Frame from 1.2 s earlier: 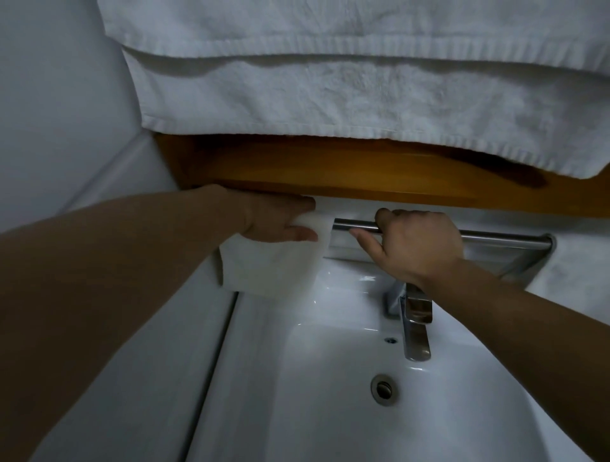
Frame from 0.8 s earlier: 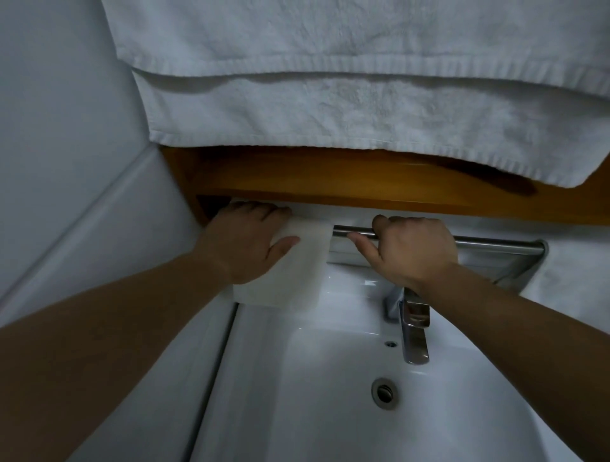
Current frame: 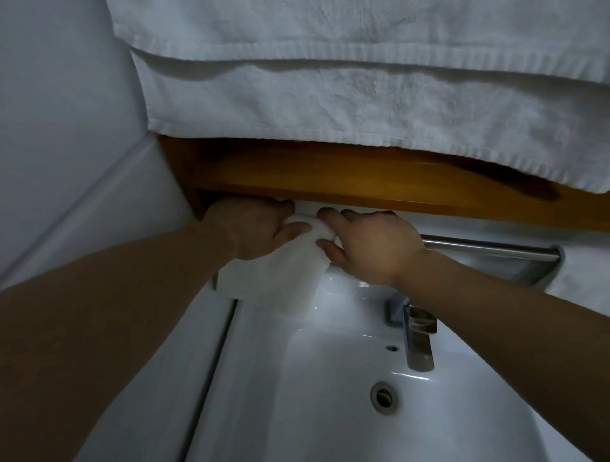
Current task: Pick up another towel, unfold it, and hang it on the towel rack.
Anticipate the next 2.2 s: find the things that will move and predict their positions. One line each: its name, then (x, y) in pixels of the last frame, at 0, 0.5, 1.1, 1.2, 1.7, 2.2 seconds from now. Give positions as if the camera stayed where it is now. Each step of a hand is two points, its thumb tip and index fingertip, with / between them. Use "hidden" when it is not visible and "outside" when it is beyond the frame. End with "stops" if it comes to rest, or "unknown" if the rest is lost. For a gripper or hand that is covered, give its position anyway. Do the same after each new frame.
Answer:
small cream towel: (281, 269) (299, 269) (278, 268) (277, 267) (285, 265) (299, 251)
left hand: (307, 229)/(287, 214) (303, 248)/(296, 213) (308, 238)/(302, 214) (310, 237)/(305, 217) (302, 230)/(299, 202) (284, 258)/(280, 225)
right hand: (317, 240)/(318, 211) (317, 238)/(317, 211) (319, 239)/(315, 208) (318, 240)/(314, 209) (323, 219)/(315, 216) (326, 231)/(327, 210)

